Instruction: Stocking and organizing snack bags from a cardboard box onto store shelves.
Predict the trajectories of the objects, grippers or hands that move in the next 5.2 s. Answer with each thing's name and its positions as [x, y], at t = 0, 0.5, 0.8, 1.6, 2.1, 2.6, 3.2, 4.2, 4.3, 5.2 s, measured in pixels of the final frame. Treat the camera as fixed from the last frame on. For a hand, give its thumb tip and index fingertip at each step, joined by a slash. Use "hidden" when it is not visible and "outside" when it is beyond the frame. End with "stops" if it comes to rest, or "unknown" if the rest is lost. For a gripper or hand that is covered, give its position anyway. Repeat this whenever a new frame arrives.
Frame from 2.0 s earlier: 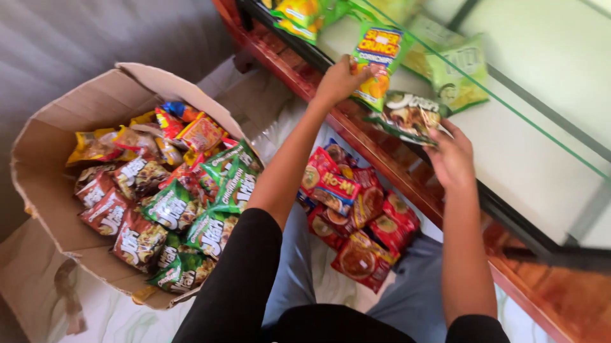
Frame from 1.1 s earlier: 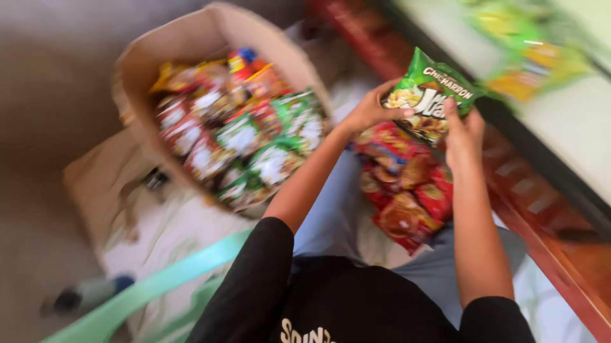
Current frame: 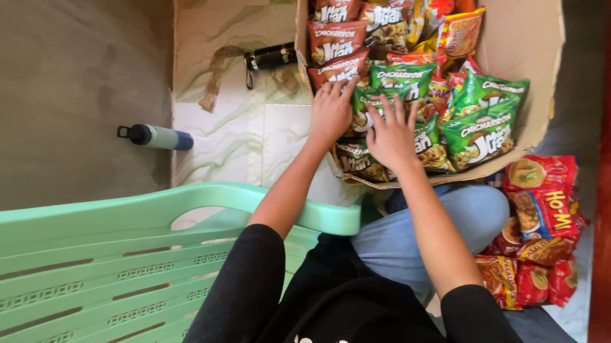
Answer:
green Super Crunch corn chips bag: outside outside outside outside [605, 258] outside [454, 11] [471, 45] stops
left hand: [345, 101]/[354, 74] [440, 106]/[473, 69] outside outside [586, 251]/[584, 239] [579, 200]/[598, 174] [413, 141]/[409, 84] outside outside outside
right hand: [370, 131]/[369, 103] [601, 170]/outside outside outside outside/[604, 270] outside [466, 31]/[507, 10] outside outside outside

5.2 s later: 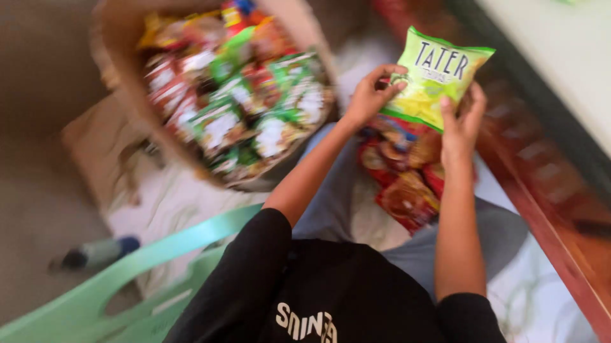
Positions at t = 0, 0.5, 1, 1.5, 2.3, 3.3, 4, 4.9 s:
light green Tater Thins bag: [434, 79] [250, 107] [267, 112] stops
dark green Piattos bag: hidden hidden hidden outside outside [569, 63] [467, 164] [475, 188]
green Super Crunch corn chips bag: hidden hidden hidden outside [548, 4] [590, 115] hidden hidden
left hand: [400, 86]/[400, 73] [233, 98]/[221, 90] [354, 71]/[349, 38] outside outside [541, 95]/[566, 47] [465, 143]/[453, 129] [474, 174]/[471, 166]
right hand: [443, 101]/[464, 82] [282, 103]/[287, 67] [428, 51]/[427, 28] outside outside [592, 142]/[607, 134] [480, 183]/[482, 168] [507, 189]/[510, 185]

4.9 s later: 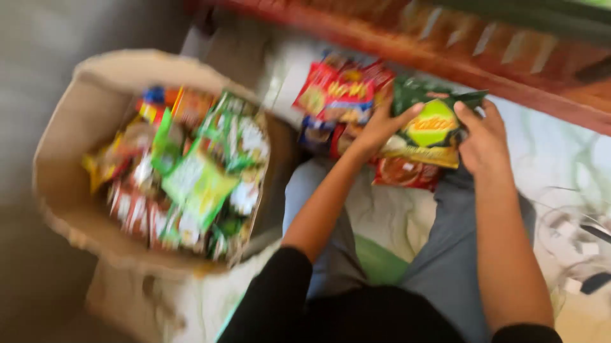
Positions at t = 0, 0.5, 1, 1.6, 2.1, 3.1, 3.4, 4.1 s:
light green Tater Thins bag: [199, 185] [199, 185] [199, 185] [199, 185] [199, 185] [199, 185] [196, 194] [152, 211]
dark green Piattos bag: [430, 124] [436, 119] [427, 92] [413, 107] [419, 99] [316, 82] [237, 119] [206, 119]
left hand: [418, 112]/[415, 102] [420, 122]/[417, 103] [397, 94]/[355, 58] [384, 63]/[378, 69] [378, 68]/[378, 78] [251, 110]/[267, 100] [220, 189]/[191, 182] [279, 118]/[230, 79]
right hand: [456, 108]/[458, 99] [500, 100]/[502, 107] [442, 117]/[460, 96] [471, 96]/[462, 110] [456, 107]/[452, 109] [324, 92]/[338, 68] [222, 138]/[226, 104] [295, 95]/[280, 72]

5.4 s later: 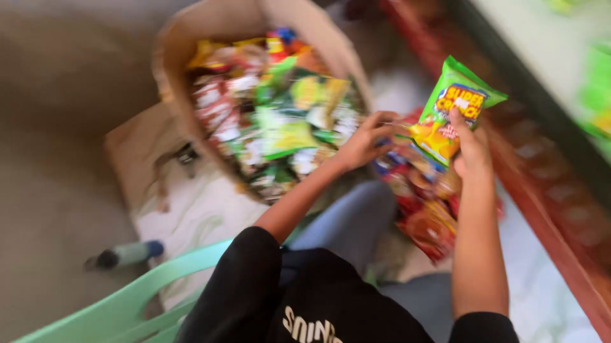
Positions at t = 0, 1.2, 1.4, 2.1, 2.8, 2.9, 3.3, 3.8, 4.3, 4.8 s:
light green Tater Thins bag: [284, 131] [263, 112] stops
green Super Crunch corn chips bag: [453, 110] [314, 106] [325, 108] [309, 105] stops
green Super Crunch corn chips bag: outside outside outside outside [592, 188] [577, 199] [527, 235] [517, 224] [574, 234] [511, 182]
left hand: [392, 147]/[404, 132] [281, 138]/[284, 108] [313, 122]/[310, 90] [567, 198]/[604, 169] [526, 193]/[519, 175] [510, 202]/[510, 181] [492, 212]/[517, 172] [492, 177]/[487, 175] [463, 138]/[461, 145] [498, 190]/[495, 185]
right hand: [456, 108]/[455, 98] [316, 146]/[299, 121] [324, 134]/[317, 101] [572, 218]/[589, 193] [585, 248]/[591, 248] [603, 248]/outside [520, 236]/[548, 230] [530, 243]/[542, 231] outside [537, 230]/[540, 221]

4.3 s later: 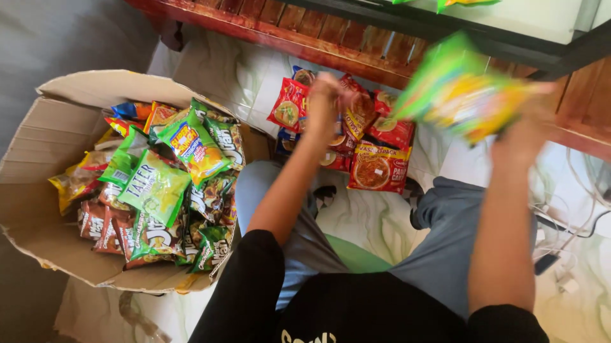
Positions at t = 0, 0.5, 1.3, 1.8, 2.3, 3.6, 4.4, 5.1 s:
green Super Crunch corn chips bag: [463, 91] [386, 88] [281, 62] [224, 126] [218, 132] stops
green Super Crunch corn chips bag: [466, 4] [466, 4] [466, 4] [466, 4] [466, 4] [179, 163] [194, 226] [187, 208]
left hand: [333, 78]/[338, 85] [388, 99]/[389, 95] [296, 89]/[268, 57] [265, 177]/[211, 151] [250, 129]/[189, 108] [232, 146]/[185, 129] [220, 240]/[200, 231] [344, 55]/[357, 18]
right hand: [541, 90]/[519, 83] [440, 108]/[439, 98] [398, 85]/[393, 72] [235, 152]/[215, 141] [273, 87]/[260, 78] [237, 152]/[217, 110] [218, 222]/[192, 211] [406, 50]/[418, 8]

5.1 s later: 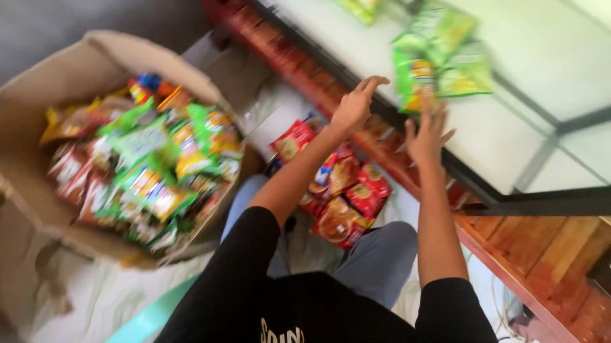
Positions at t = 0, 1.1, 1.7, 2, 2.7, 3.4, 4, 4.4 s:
green Super Crunch corn chips bag: [416, 73] [368, 161] [365, 185] [365, 186] [366, 185] [362, 159] [198, 153] [172, 168]
left hand: [365, 104]/[387, 82] [338, 167]/[343, 162] [341, 165]/[342, 151] [336, 155]/[345, 157] [332, 154]/[342, 163] [332, 155]/[344, 157] [166, 174]/[151, 166] [187, 191]/[165, 177]
right hand: [409, 122]/[429, 97] [396, 167]/[390, 159] [398, 184]/[396, 191] [403, 179]/[396, 190] [408, 181]/[400, 187] [391, 176]/[376, 167] [208, 160]/[209, 142] [182, 189]/[164, 171]

